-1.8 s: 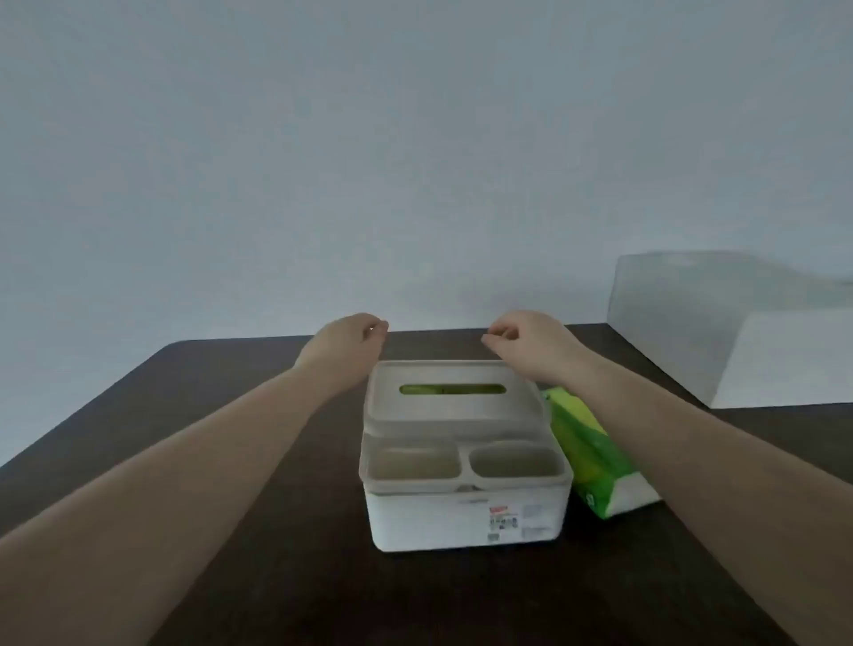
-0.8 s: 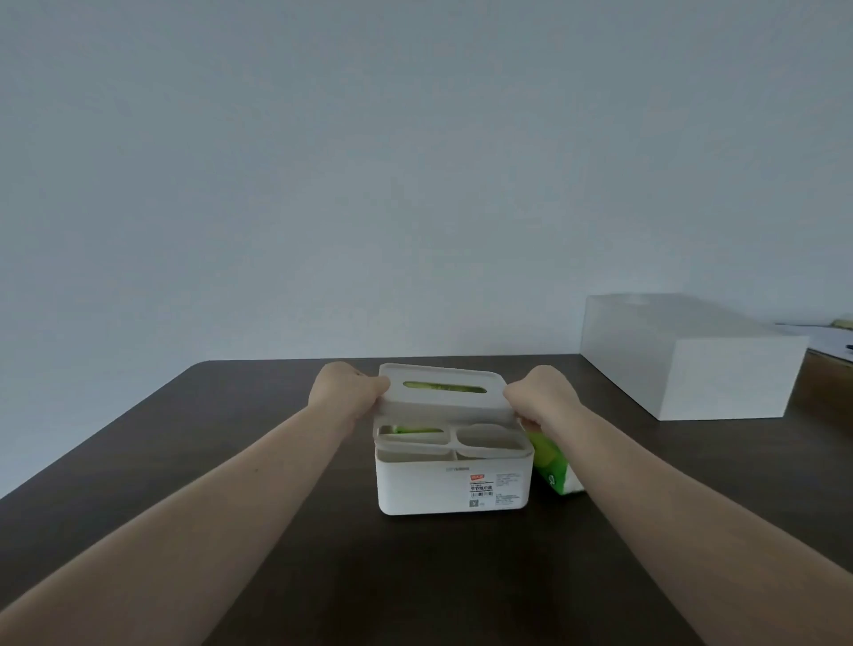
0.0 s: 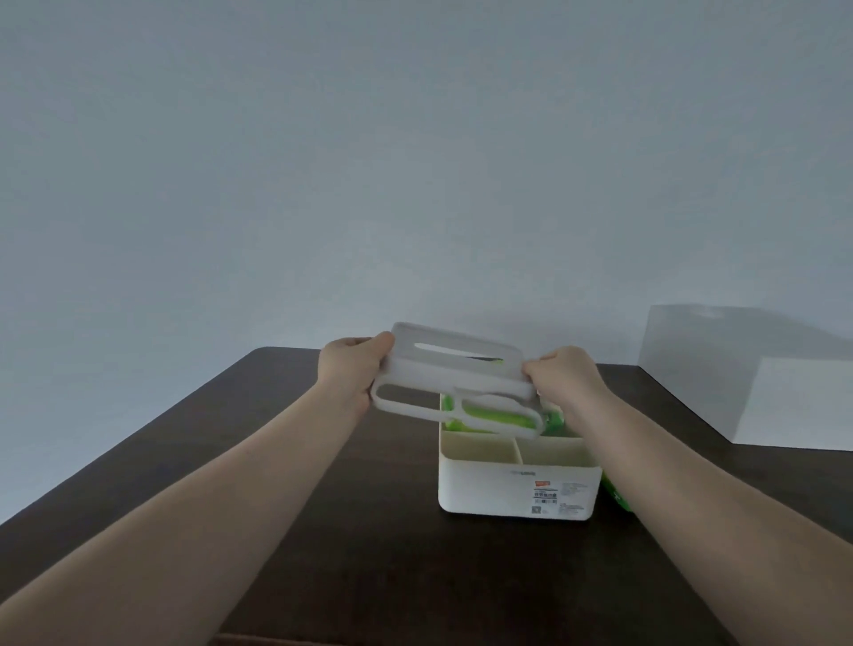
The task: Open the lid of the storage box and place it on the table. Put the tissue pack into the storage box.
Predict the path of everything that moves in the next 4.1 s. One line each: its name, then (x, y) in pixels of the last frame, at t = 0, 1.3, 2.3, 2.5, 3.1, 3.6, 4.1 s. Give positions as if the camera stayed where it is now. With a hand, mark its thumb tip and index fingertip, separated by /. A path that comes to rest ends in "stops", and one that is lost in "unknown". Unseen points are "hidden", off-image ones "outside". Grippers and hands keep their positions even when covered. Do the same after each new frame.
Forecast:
white slotted box lid: (456, 376) (320, 450) (344, 459) stops
green tissue pack: (500, 417) (500, 417) (500, 417) (514, 406) (503, 318) (453, 376) (430, 395)
green tissue pack: (616, 494) (616, 494) (616, 494) (628, 464) (621, 395) (536, 351) (504, 397)
left hand: (389, 343)/(382, 354) (244, 440)/(245, 443) (489, 404)/(470, 373) (487, 413)/(480, 395) (469, 312)/(468, 310) (443, 377)/(446, 374) (411, 390)/(415, 379)
right hand: (530, 373)/(527, 385) (388, 428)/(382, 433) (586, 407)/(611, 393) (575, 445)/(607, 408) (596, 388)/(626, 359) (525, 371)/(522, 300) (500, 426)/(468, 363)

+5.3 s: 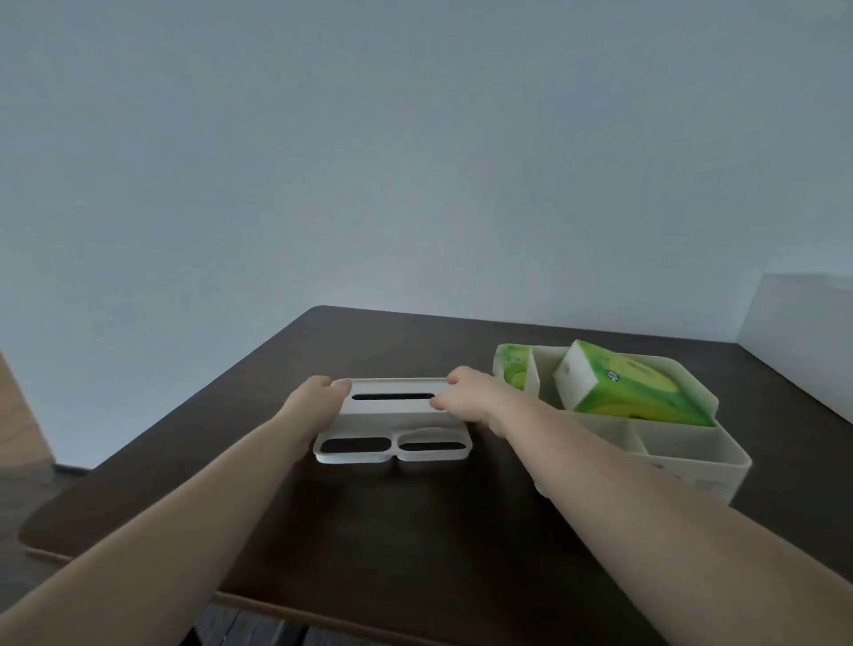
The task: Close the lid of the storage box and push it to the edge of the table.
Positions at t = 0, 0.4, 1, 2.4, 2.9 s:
white slotted box lid: (393, 417) (418, 371) (602, 348) (598, 396) (594, 395)
left hand: (346, 380)/(332, 384) (372, 335)/(374, 360) (565, 309)/(554, 323) (544, 358)/(540, 362) (529, 360)/(536, 375)
right hand: (438, 398)/(449, 375) (468, 345)/(477, 323) (682, 326)/(684, 329) (704, 390)/(703, 399) (691, 382)/(691, 397)

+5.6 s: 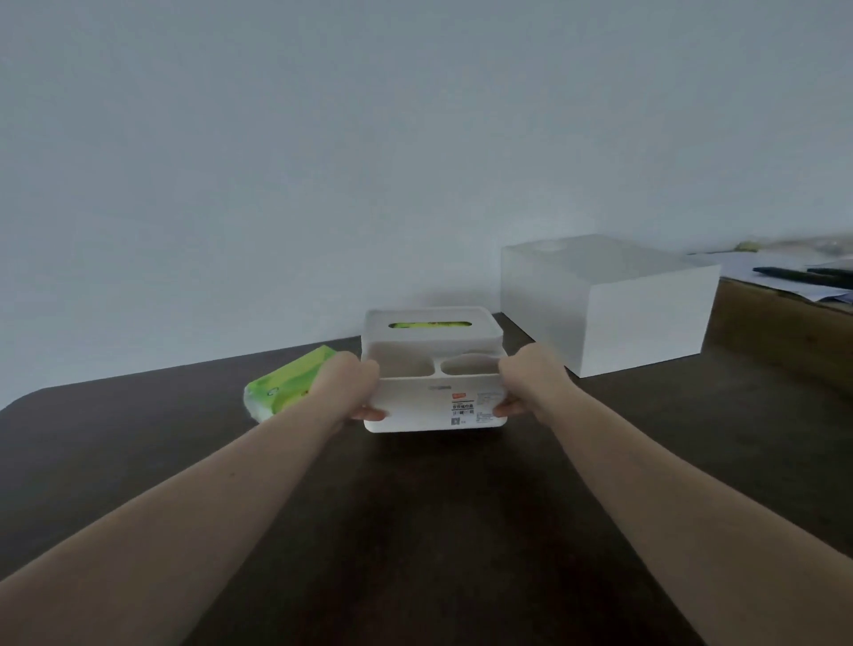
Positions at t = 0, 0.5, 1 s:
white slotted box lid: (433, 341) (456, 313) (472, 293)
white storage box: (436, 396) (461, 358) (480, 330)
green tissue pack: (431, 325) (451, 301) (466, 283)

